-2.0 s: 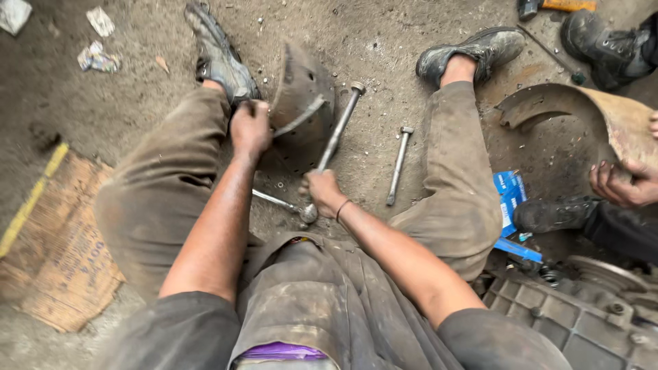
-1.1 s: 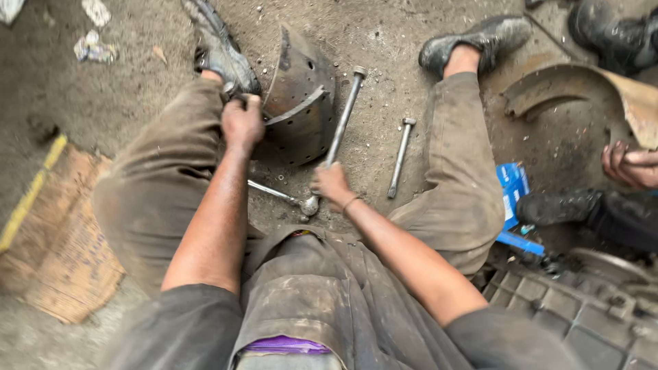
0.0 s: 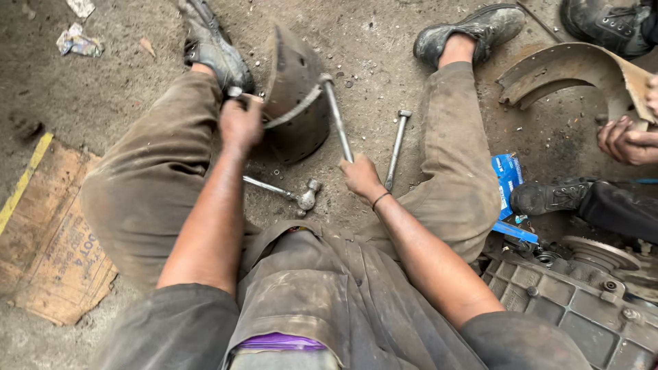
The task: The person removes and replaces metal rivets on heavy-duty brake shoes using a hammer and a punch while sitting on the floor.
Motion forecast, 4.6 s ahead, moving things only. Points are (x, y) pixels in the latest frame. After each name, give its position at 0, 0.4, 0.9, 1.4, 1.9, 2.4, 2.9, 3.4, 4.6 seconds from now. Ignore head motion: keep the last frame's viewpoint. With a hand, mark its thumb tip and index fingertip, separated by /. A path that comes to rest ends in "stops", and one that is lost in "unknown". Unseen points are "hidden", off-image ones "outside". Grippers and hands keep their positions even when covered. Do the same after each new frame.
curved metal brake shoe with dark lining: (296, 95) (299, 99) (298, 95) (298, 101) (300, 110) (302, 111) (293, 114) (292, 117) (299, 115)
long thick hex-head bolt: (337, 121) (353, 120) (373, 67) (368, 148) (368, 151) (367, 155) (354, 126) (336, 86) (353, 142)
thin steel rivet punch: (239, 97) (244, 87) (268, 131) (263, 138) (263, 142) (262, 146) (258, 112) (266, 114) (278, 133)
left hand: (257, 96)/(249, 104) (257, 77)/(258, 94) (298, 115)/(288, 105) (283, 135)/(286, 129) (287, 136)/(287, 127) (292, 141)/(289, 132) (266, 108)/(262, 114) (276, 117)/(272, 124) (292, 132)/(289, 135)
right hand: (341, 161)/(343, 168) (357, 164)/(359, 172) (378, 122)/(380, 132) (374, 176)/(377, 185) (366, 173)/(371, 181) (365, 168)/(365, 174) outside/(401, 30) (380, 106)/(387, 102) (403, 156)/(401, 151)

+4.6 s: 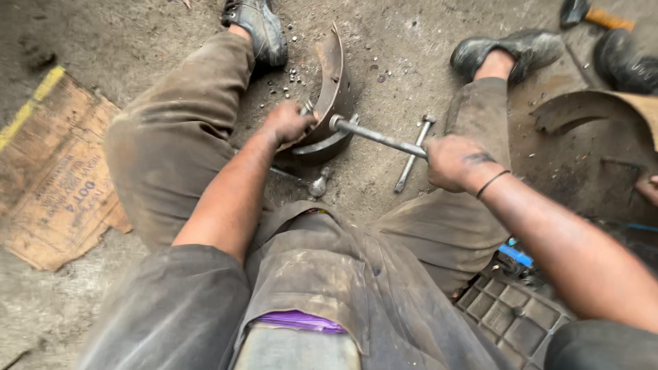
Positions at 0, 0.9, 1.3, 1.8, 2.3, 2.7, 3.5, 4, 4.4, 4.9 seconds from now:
curved metal brake shoe with dark lining: (329, 98) (346, 108) (335, 94) (334, 94) (332, 100) (333, 107) (326, 80) (323, 79) (328, 78) (329, 77)
long thick hex-head bolt: (383, 139) (399, 171) (365, 163) (384, 188) (446, 85) (423, 101) (382, 118) (381, 131) stops
thin steel rivet punch: (302, 112) (261, 153) (250, 128) (260, 127) (329, 49) (337, 65) (325, 115) (301, 120) (302, 115) (302, 120)
steel chisel with mushroomed head: (414, 153) (414, 153) (414, 153) (414, 153) (414, 153) (414, 153) (421, 138) (409, 149) (409, 159) (425, 93)
left hand: (318, 114)/(313, 116) (289, 170)/(292, 160) (276, 139)/(278, 136) (279, 146)/(278, 137) (351, 58)/(328, 62) (353, 80)/(332, 73) (353, 111)/(345, 109) (315, 120)/(316, 116) (325, 120)/(321, 114) (332, 111)/(327, 108)
right hand: (433, 163)/(430, 157) (442, 207)/(443, 201) (408, 208)/(409, 200) (410, 226)/(416, 222) (430, 130)/(432, 131) (447, 150)/(449, 146) (395, 155)/(401, 145) (401, 153)/(408, 152) (405, 163)/(418, 161) (415, 91)/(411, 101)

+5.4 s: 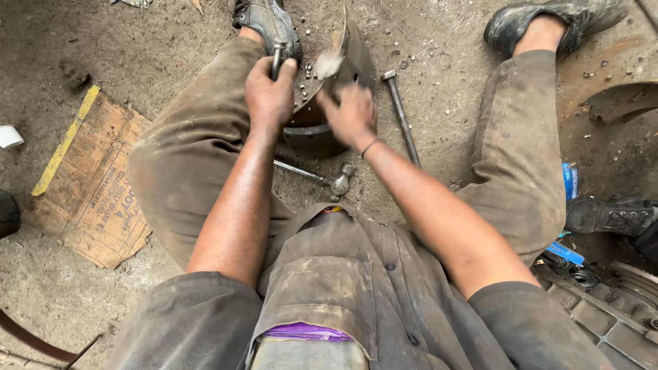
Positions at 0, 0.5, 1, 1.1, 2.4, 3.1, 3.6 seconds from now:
curved metal brake shoe with dark lining: (334, 92) (345, 86) (365, 87) (365, 87) (393, 97) (440, 62) (399, 99)
thin steel rivet punch: (276, 66) (319, 66) (284, 60) (312, 72) (456, 135) stops
steel chisel with mushroomed head: (329, 80) (326, 85) (333, 95) (336, 95) (407, 98) (403, 81) (401, 70)
left hand: (293, 59)/(290, 67) (340, 75)/(321, 72) (320, 64)/(315, 72) (342, 78)/(340, 76) (373, 78)/(360, 96) (408, 61)/(393, 57) (445, 15)/(425, 18)
right hand: (321, 88)/(332, 98) (366, 123)/(371, 117) (364, 162)/(372, 162) (363, 162)/(365, 151) (411, 75)/(408, 76) (375, 86)/(382, 65) (432, 29)/(439, 27)

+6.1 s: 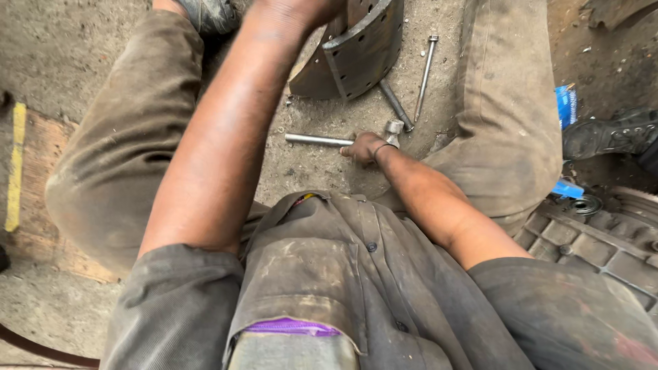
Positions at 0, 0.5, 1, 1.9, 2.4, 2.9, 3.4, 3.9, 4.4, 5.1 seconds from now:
curved metal brake shoe with dark lining: hidden hidden hidden (363, 28) (351, 10) (344, 13) (347, 14) (346, 15) (336, 12) (332, 2)
ball-peen hammer with steel handle: (355, 143) (351, 144) (349, 142) (351, 144) (354, 142) (387, 47) outside outside (654, 70) (473, 47)
right hand: (339, 153)/(351, 146) (349, 127)/(349, 135) (354, 134)/(351, 133) (349, 128)/(349, 133) (360, 126)/(364, 124) (420, 56)/outside outside outside (611, 55)/(613, 53) (446, 63)/(457, 59)

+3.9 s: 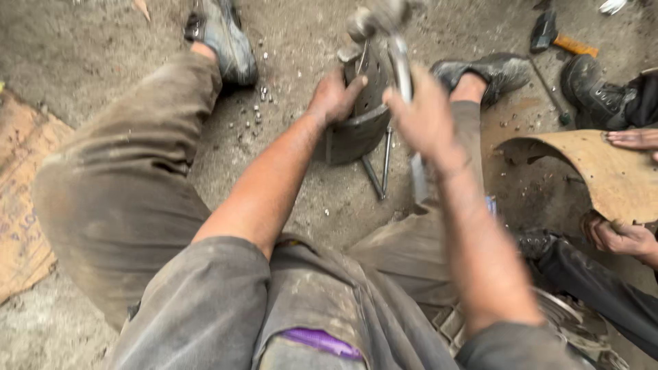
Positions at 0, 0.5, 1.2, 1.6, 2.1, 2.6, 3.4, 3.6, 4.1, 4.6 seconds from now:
curved metal brake shoe with dark lining: (360, 108) (354, 103) (352, 96) (357, 96) (360, 89) (361, 94) (357, 94) (353, 99) (347, 102) (345, 107)
steel chisel with mushroomed head: (350, 77) (327, 71) (324, 74) (329, 76) (332, 80) (328, 78) (329, 86) (333, 63) (340, 49) (349, 46)
ball-peen hammer with steel handle: (403, 77) (555, 201) (447, 157) (523, 211) (431, 161) (383, 165) (443, 123) (424, 138) (397, 188) (409, 88)
left hand: (365, 80)/(350, 71) (342, 62)/(333, 60) (335, 68)/(326, 71) (342, 68)/(330, 72) (346, 86)/(333, 86) (345, 70)/(335, 71) (340, 69)/(336, 75) (350, 32)/(342, 27) (359, 41)/(356, 27) (356, 43)/(350, 32)
right hand: (386, 95)/(394, 84) (533, 187)/(534, 186) (427, 163)/(436, 162) (489, 162)/(500, 167) (413, 165)/(421, 167) (371, 167)/(374, 166) (426, 137)/(429, 129) (409, 150)/(413, 140) (382, 194)/(385, 183) (386, 76)/(392, 69)

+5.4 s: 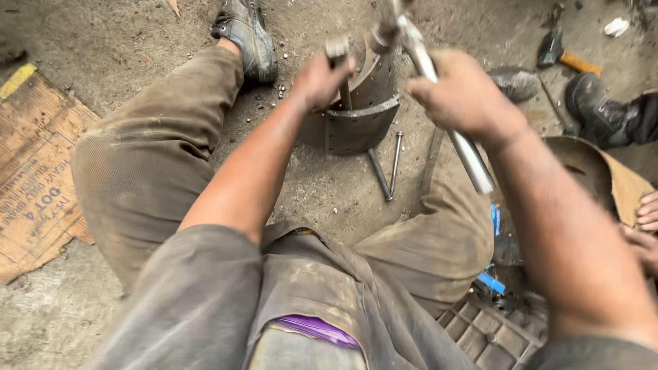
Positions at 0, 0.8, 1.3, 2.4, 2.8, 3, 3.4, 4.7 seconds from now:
curved metal brake shoe with dark lining: (362, 101) (362, 100) (364, 95) (390, 123) (380, 119) (376, 119) (361, 113) (320, 112)
steel chisel with mushroomed head: (342, 77) (314, 103) (298, 118) (312, 156) (297, 155) (298, 138) (283, 146) (347, 147)
ball-peen hammer with steel handle: (430, 74) (480, 103) (367, 221) (352, 224) (356, 221) (360, 215) (368, 197) (368, 197)
left hand: (357, 58)/(348, 55) (391, 20)/(382, 22) (305, 119)/(307, 95) (335, 171)/(337, 169) (337, 167)/(328, 163) (327, 139)/(322, 134) (312, 138)/(306, 141) (349, 157)/(345, 153)
right hand: (411, 82)/(420, 87) (457, 112)/(456, 99) (354, 213)/(357, 220) (348, 208)/(357, 205) (351, 206)/(359, 191) (369, 215)/(374, 204) (374, 154)/(391, 145) (382, 154)/(381, 149)

